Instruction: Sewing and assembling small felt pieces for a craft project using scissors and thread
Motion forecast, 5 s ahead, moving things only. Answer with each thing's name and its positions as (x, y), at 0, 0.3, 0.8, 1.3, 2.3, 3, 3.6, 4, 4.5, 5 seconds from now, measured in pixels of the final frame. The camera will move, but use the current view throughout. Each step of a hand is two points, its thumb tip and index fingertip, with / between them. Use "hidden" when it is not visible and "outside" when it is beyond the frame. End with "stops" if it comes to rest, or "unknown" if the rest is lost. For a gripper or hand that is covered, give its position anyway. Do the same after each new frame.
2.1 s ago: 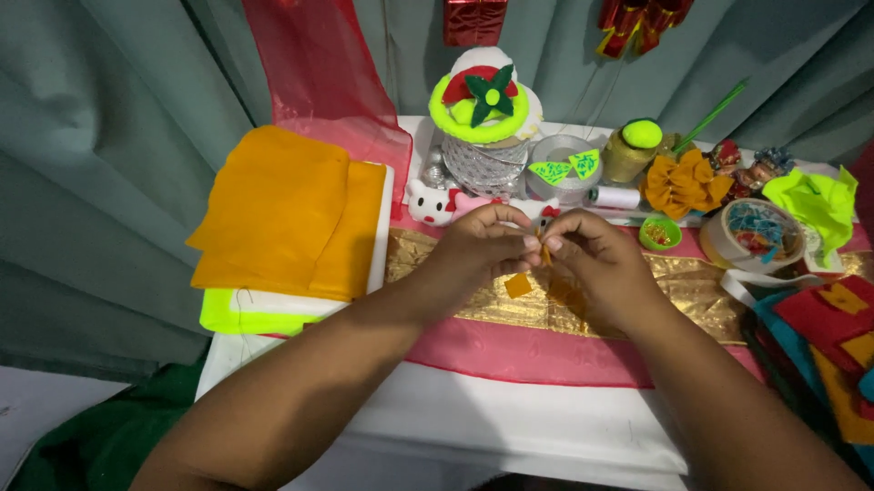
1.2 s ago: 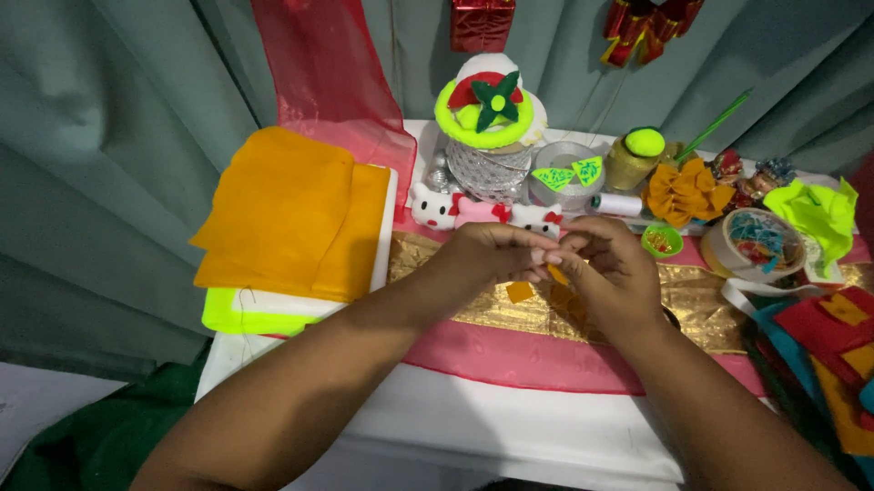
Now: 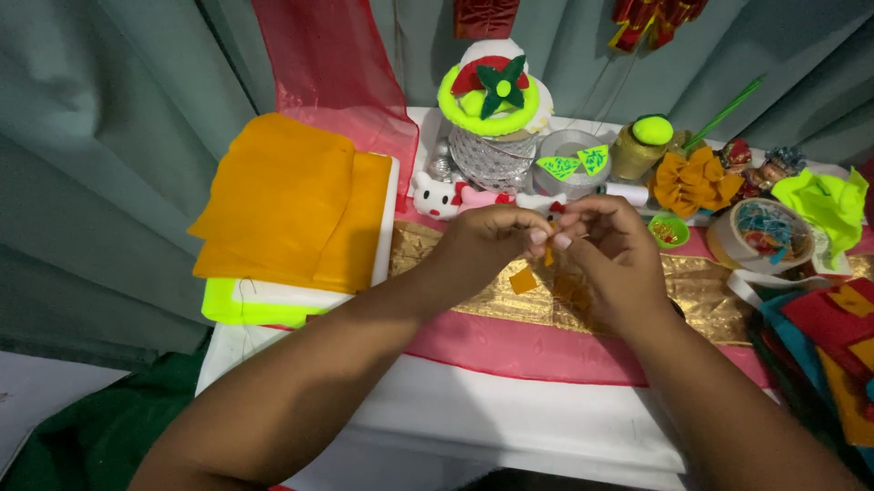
small folded orange felt petals on thread: (549, 255) (555, 260) (556, 255) (550, 254) (549, 252) (551, 252) (550, 236) (544, 238) (543, 253) (546, 253)
left hand: (541, 235)/(554, 227) (545, 242)/(559, 237) (545, 236)/(561, 230) (540, 234)/(555, 226) (536, 234)/(556, 225) (536, 234)/(554, 226) (528, 224)/(543, 213) (525, 224)/(536, 215) (532, 236)/(545, 225) (529, 234)/(541, 208)
right hand: (559, 239)/(570, 207) (562, 241)/(556, 219) (565, 243)/(566, 227) (561, 237)/(557, 230) (554, 241)/(553, 234) (549, 241)/(550, 239) (544, 243)/(545, 229) stops

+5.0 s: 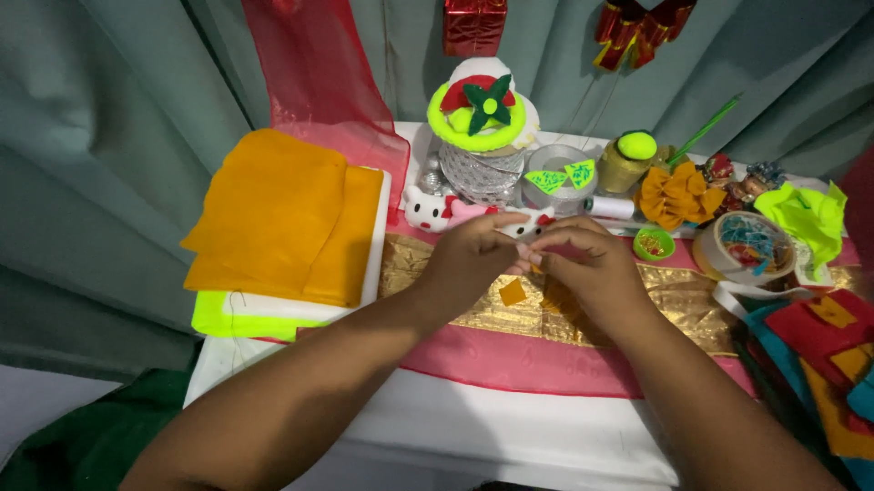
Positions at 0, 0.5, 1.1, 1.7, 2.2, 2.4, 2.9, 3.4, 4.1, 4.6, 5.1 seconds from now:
left hand: (517, 248)/(528, 222) (522, 249)/(527, 223) (532, 266)/(538, 245) (520, 258)/(530, 253) (532, 270)/(529, 255) (536, 269)/(531, 253) (528, 255)/(540, 241) (533, 259)/(541, 239) (530, 247)/(538, 241) (531, 254)/(532, 250) (527, 253)/(529, 247)
right hand: (535, 258)/(533, 246) (541, 248)/(543, 243) (543, 244)/(543, 242) (540, 248)/(536, 247) (536, 254)/(532, 256) (538, 255)/(534, 255) (541, 255)/(535, 252) (548, 257)/(543, 253) (538, 254)/(533, 246) (543, 255)/(536, 246) (565, 244)/(557, 240)

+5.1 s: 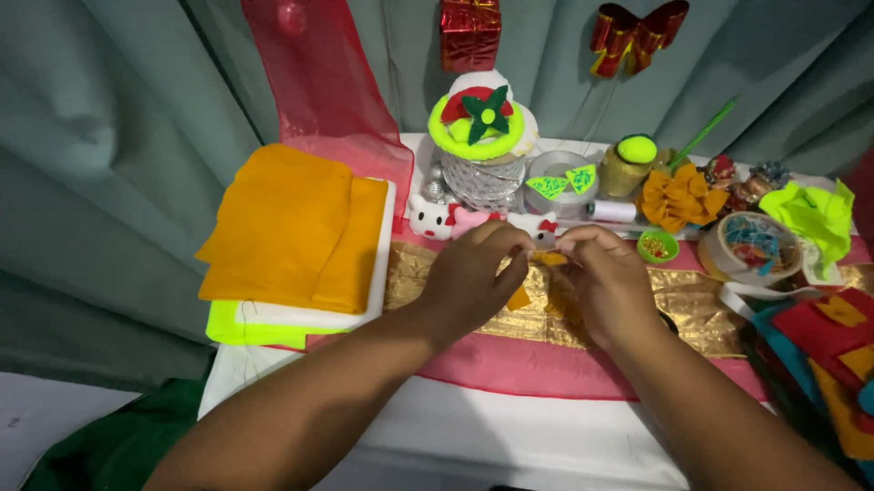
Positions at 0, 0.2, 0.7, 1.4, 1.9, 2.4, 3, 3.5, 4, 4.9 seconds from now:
small folded orange felt petals on thread: (548, 258) (548, 257) (544, 250) (526, 247) (534, 255) (540, 278) (530, 286) (543, 279) (538, 289) (539, 299)
left hand: (527, 256)/(529, 249) (521, 251)/(525, 249) (515, 247)/(517, 244) (504, 236)/(509, 233) (515, 242)/(521, 242) (530, 260)/(536, 254) (534, 263)/(538, 240) (538, 261)/(547, 245) (537, 267)/(543, 247) (547, 273)/(552, 266)
right hand: (564, 246)/(557, 242) (570, 243)/(564, 243) (570, 247)/(566, 248) (557, 258)/(545, 256) (548, 259)/(535, 263) (546, 254)/(540, 256) (548, 263)/(544, 262) (557, 256)/(552, 257) (562, 255)/(560, 259) (551, 259)/(550, 261)

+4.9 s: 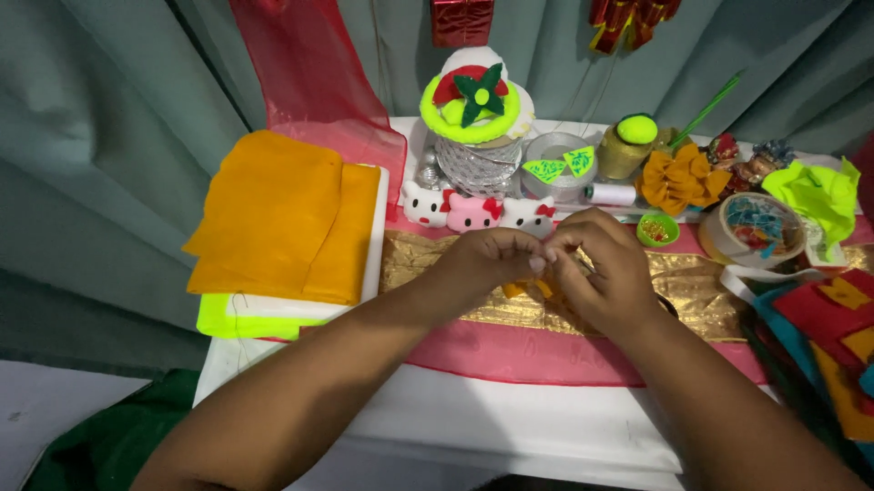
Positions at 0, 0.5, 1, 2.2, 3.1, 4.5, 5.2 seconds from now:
small folded orange felt petals on thread: (538, 286) (536, 265) (529, 264) (519, 269) (520, 269) (541, 251) (537, 255)
left hand: (546, 260)/(551, 253) (535, 241)/(544, 236) (532, 242)/(542, 235) (519, 244)/(535, 240) (521, 247)/(529, 239) (532, 257)/(535, 223) (527, 252)/(537, 230)
right hand: (549, 246)/(548, 248) (546, 247)/(541, 235) (541, 245)/(539, 245) (534, 255)/(533, 250) (529, 257)/(532, 248) (550, 236)/(546, 235) (547, 236)/(546, 235)

